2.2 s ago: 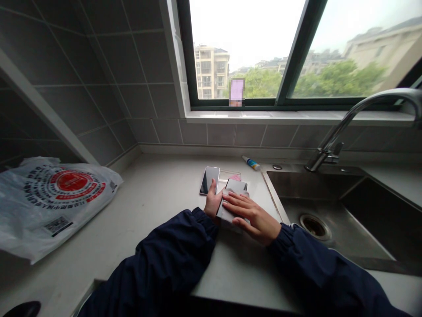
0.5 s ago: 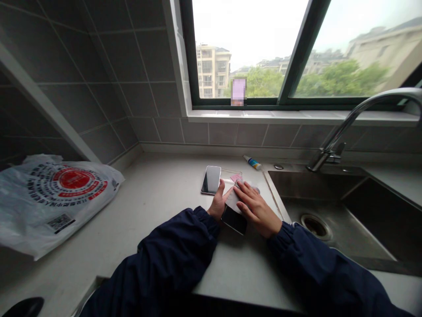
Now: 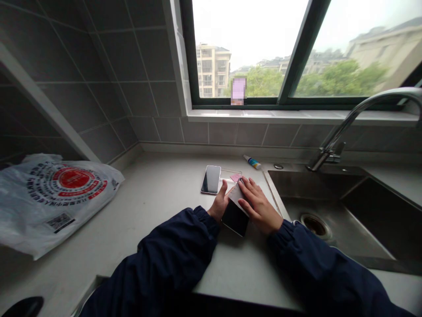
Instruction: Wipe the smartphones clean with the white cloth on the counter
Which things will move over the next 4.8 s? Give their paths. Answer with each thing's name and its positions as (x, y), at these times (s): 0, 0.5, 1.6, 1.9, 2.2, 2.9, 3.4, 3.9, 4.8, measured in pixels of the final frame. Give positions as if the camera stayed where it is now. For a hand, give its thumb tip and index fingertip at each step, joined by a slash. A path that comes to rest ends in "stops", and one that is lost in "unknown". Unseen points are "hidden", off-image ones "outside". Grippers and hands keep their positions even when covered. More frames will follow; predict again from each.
white smartphone: (238, 211) (237, 206) (235, 203) (234, 200) (233, 200) (235, 209) (236, 210) (236, 204) (235, 203)
white cloth: (241, 195) (236, 201) (236, 207) (235, 209) (235, 211) (239, 197) (239, 197) (234, 205) (234, 206)
left hand: (226, 179)/(247, 181) (221, 179)/(245, 181) (218, 178)/(245, 181) (216, 178)/(245, 188) (215, 178)/(244, 193) (220, 179)/(247, 181) (222, 179)/(248, 181) (218, 179)/(245, 183) (216, 179)/(246, 185)
right hand: (239, 201)/(237, 182) (234, 216)/(227, 192) (235, 217)/(226, 195) (234, 232)/(221, 207) (233, 239)/(219, 212) (237, 203)/(232, 186) (237, 203)/(233, 185) (231, 220)/(224, 196) (232, 217)/(224, 196)

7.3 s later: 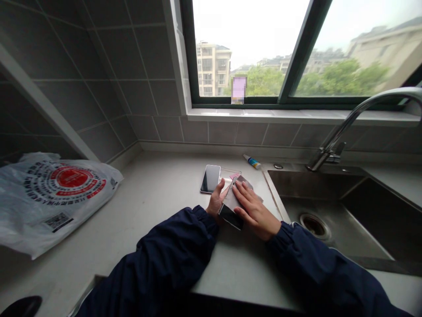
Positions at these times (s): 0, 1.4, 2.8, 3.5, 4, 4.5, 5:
white smartphone: (234, 206) (234, 199) (231, 192) (236, 185) (245, 176) (236, 183) (232, 188)
white cloth: (238, 195) (236, 199) (236, 214) (250, 206) (259, 195) (252, 203) (251, 204)
left hand: (224, 178)/(243, 179) (224, 178)/(241, 179) (212, 173)/(234, 173) (218, 177)/(227, 173) (233, 183)/(228, 177) (246, 196)/(245, 186) (246, 202)/(241, 177)
right hand: (234, 209)/(231, 187) (229, 221)/(233, 187) (232, 221)/(219, 205) (248, 200)/(238, 185) (259, 183)/(258, 181) (252, 186)/(247, 185) (247, 191)/(241, 191)

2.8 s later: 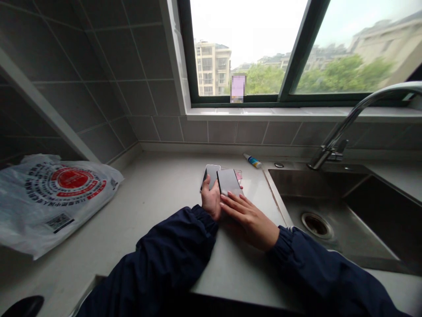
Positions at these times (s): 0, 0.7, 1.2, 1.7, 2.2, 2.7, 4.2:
white smartphone: (230, 191) (235, 184) (244, 175) (235, 183) (231, 188) (230, 189) (235, 189)
white cloth: (235, 214) (249, 206) (258, 195) (251, 202) (251, 204) (252, 204) (235, 197)
left hand: (211, 173)/(233, 173) (217, 176)/(226, 172) (232, 182)/(227, 177) (245, 196)/(244, 185) (245, 202)/(241, 177) (245, 202)/(242, 180) (226, 178)/(249, 190)
right hand: (231, 220)/(218, 205) (247, 200)/(237, 185) (259, 182)/(258, 180) (251, 186)/(246, 184) (247, 190)/(241, 191) (249, 189)/(242, 187) (236, 209)/(236, 182)

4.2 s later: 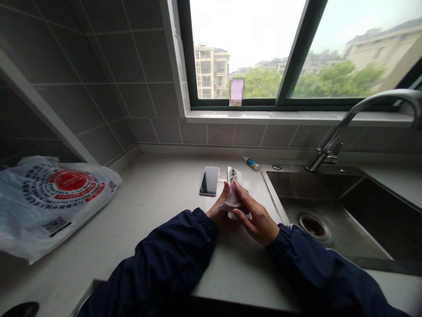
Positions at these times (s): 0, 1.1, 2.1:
white smartphone: (234, 190) (239, 205) (237, 201)
white cloth: (235, 198) (242, 183) (240, 184)
left hand: (226, 180)/(248, 191) (235, 186)/(254, 195) (229, 182)/(249, 188)

